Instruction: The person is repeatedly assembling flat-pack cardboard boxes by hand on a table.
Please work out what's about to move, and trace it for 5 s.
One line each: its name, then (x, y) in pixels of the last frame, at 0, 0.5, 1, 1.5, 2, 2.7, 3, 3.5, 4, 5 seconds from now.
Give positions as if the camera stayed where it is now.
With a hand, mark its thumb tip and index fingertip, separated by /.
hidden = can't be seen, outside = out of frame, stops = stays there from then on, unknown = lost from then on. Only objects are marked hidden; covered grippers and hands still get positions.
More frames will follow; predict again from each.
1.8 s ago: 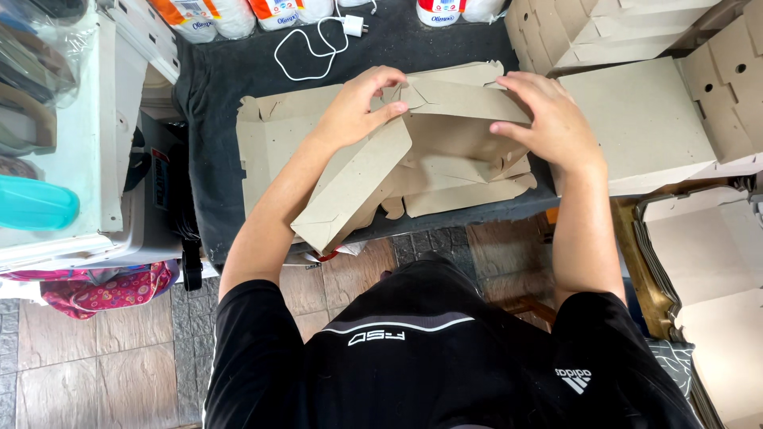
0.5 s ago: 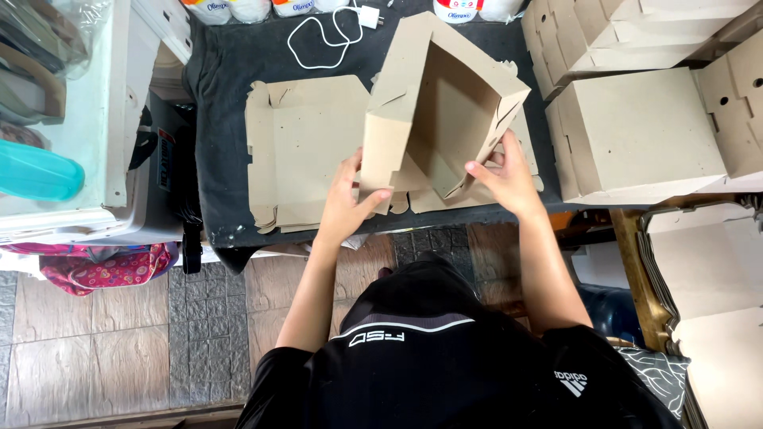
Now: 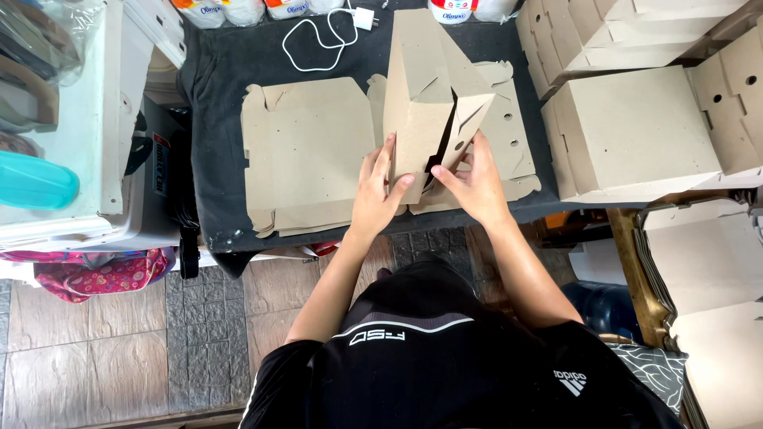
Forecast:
brown cardboard pizza box: (432, 101) (399, 95) (377, 103) (446, 107) (551, 132) (680, 120) (677, 113) stops
brown cardboard fold-up pizza box: (364, 145) (364, 145) (364, 145) (364, 145) (364, 145) (364, 145) (364, 145) (364, 145) (469, 114) (518, 103)
left hand: (411, 175)/(389, 135) (393, 172)/(366, 139) (411, 179)/(351, 144) (420, 182)/(403, 147) (514, 199)/(542, 197) (590, 143)/(631, 151) (572, 154)/(614, 139) (491, 216)/(505, 188) (497, 174)/(499, 173) (512, 144)/(518, 138)
right hand: (432, 166)/(468, 124) (418, 167)/(436, 128) (410, 181)/(402, 144) (463, 161)/(454, 144) (591, 193)/(594, 192) (647, 199)/(665, 203) (652, 184)/(665, 190) (557, 214)/(558, 220) (528, 189)/(530, 181) (524, 184)/(542, 172)

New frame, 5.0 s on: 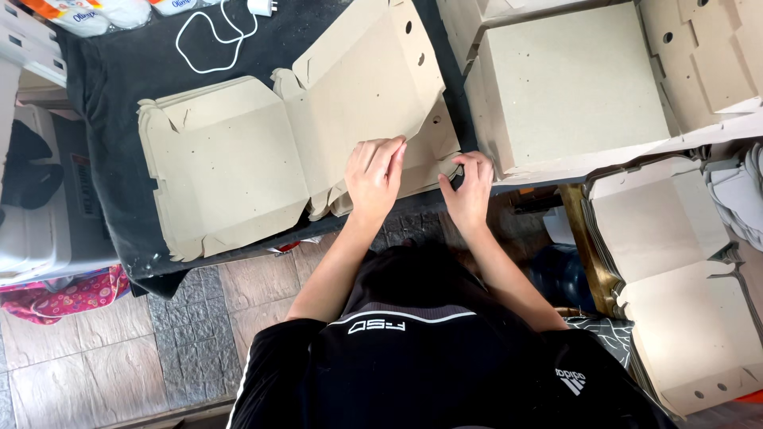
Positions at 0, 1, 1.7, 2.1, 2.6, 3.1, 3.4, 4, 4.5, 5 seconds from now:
brown cardboard fold-up pizza box: (298, 145) (299, 148) (292, 149) (290, 149) (289, 149) (285, 169) (282, 182) (273, 182) (278, 170) (315, 156)
left hand: (400, 145)/(404, 138) (417, 131)/(418, 136) (402, 145)/(404, 148) (408, 150)/(408, 151) (407, 158)/(408, 153) (396, 208)/(389, 209) (375, 242)/(363, 243) (367, 230)/(361, 227) (385, 184)/(380, 181) (357, 93)/(359, 99)
right hand: (443, 174)/(455, 163) (426, 180)/(433, 140) (412, 172)/(416, 142) (415, 165)/(419, 146) (412, 166)/(422, 149) (448, 83)/(433, 76) (423, 56)/(393, 68) (389, 115)/(384, 90) (426, 104)/(416, 90) (371, 199)/(388, 143)

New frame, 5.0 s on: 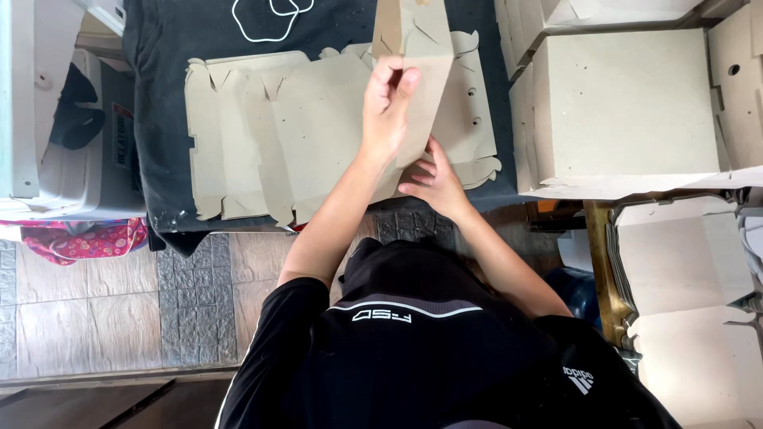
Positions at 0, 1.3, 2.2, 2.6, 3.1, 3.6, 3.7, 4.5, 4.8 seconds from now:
brown cardboard fold-up pizza box: (358, 131) (348, 116) (361, 103) (363, 100) (404, 118) (395, 121) (392, 121) (370, 95) (371, 96)
left hand: (413, 71)/(413, 79) (395, 95)/(392, 105) (395, 130)/(390, 133) (388, 130)/(387, 127) (297, 179)/(306, 164) (275, 165)/(274, 166) (276, 167)/(277, 166) (307, 181)/(294, 159) (301, 186)/(300, 167)
right hand: (401, 186)/(425, 133) (389, 159)/(408, 150) (401, 146)/(425, 143) (399, 149)/(429, 139) (441, 128)/(477, 118) (446, 118)/(477, 98) (445, 118)/(479, 96) (340, 138)/(346, 112) (344, 139)/(351, 117)

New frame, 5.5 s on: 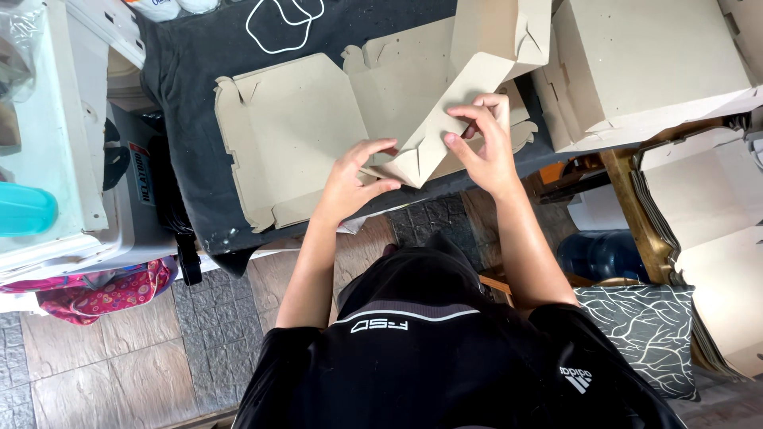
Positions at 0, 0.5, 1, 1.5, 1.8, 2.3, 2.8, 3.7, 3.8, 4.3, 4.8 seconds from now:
brown cardboard fold-up pizza box: (477, 81) (478, 102) (423, 104) (387, 113) (400, 106) (426, 102) (440, 85) (450, 84) (456, 86) (437, 113) (447, 131)
left hand: (402, 186)/(395, 142) (366, 182)/(361, 175) (336, 178)/(330, 176) (388, 182)/(389, 176) (429, 175)/(436, 165) (495, 195)/(513, 139) (470, 155)/(491, 101) (477, 152)/(499, 97) (453, 127)/(457, 81) (362, 100)/(387, 87) (366, 137)/(405, 106)
right hand: (445, 132)/(451, 110) (489, 139)/(510, 103) (485, 139)/(487, 116) (482, 147)/(476, 126) (527, 164)/(544, 130) (463, 173)/(517, 129) (509, 167)/(548, 127) (508, 181)/(548, 130) (520, 174)/(553, 131) (557, 192)/(575, 143) (628, 135)/(696, 118)

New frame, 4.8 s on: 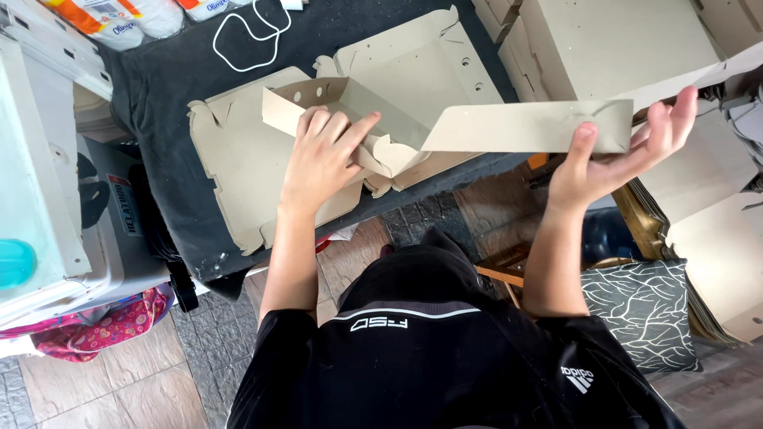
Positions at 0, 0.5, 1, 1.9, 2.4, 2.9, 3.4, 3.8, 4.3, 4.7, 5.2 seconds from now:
brown cardboard fold-up pizza box: (417, 137) (417, 153) (409, 155) (421, 147) (417, 148) (426, 127) (396, 117) (374, 123) (376, 132) (402, 115) (439, 126)
left hand: (339, 148)/(373, 115) (371, 191)/(385, 121) (373, 189)/(376, 116) (387, 188)/(388, 124) (383, 190)/(389, 168) (364, 183)/(368, 179) (329, 193)/(323, 153) (337, 175)/(309, 154) (346, 172)/(324, 155) (358, 163)/(319, 115) (401, 167)/(370, 98)
right hand: (595, 125)/(659, 103) (404, 194)/(416, 162) (390, 186)/(404, 160) (431, 162)/(449, 137) (534, 111)/(579, 84) (511, 110)/(503, 86) (451, 124)/(453, 109) (438, 127)/(445, 106) (426, 132)/(431, 116) (453, 142)/(467, 88) (485, 154)/(512, 92)

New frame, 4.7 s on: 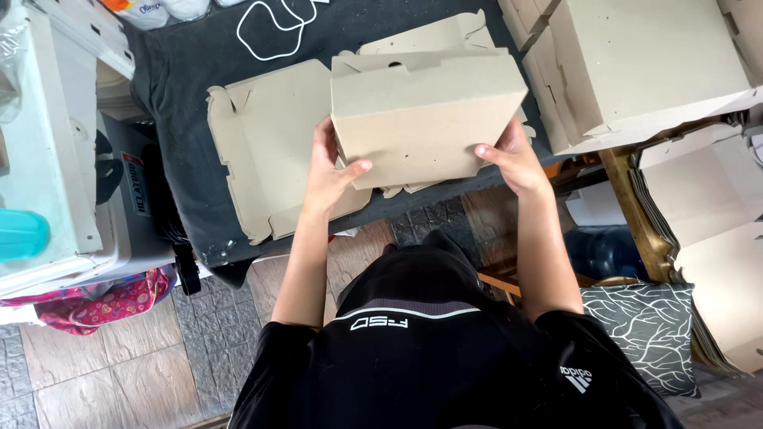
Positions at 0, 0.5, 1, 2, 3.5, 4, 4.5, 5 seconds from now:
brown cardboard fold-up pizza box: (423, 119) (462, 133) (501, 120) (654, 31) (675, 49) stops
flat cardboard pizza box blank: (304, 137) (304, 137) (304, 137) (304, 137) (304, 137) (362, 127) (366, 125) (372, 118)
left hand: (375, 165)/(340, 112) (420, 172)/(394, 100) (449, 149)/(420, 97) (519, 28)/(499, 4) (474, 170)/(475, 141) (474, 146)/(471, 146) (493, 136)/(488, 138) (501, 87)/(500, 95)
right hand: (473, 150)/(491, 96) (504, 165)/(537, 105) (535, 161)/(574, 98) outside (553, 170)/(545, 163) (518, 154)/(513, 146) (511, 128)/(515, 119) (513, 127)/(512, 111)

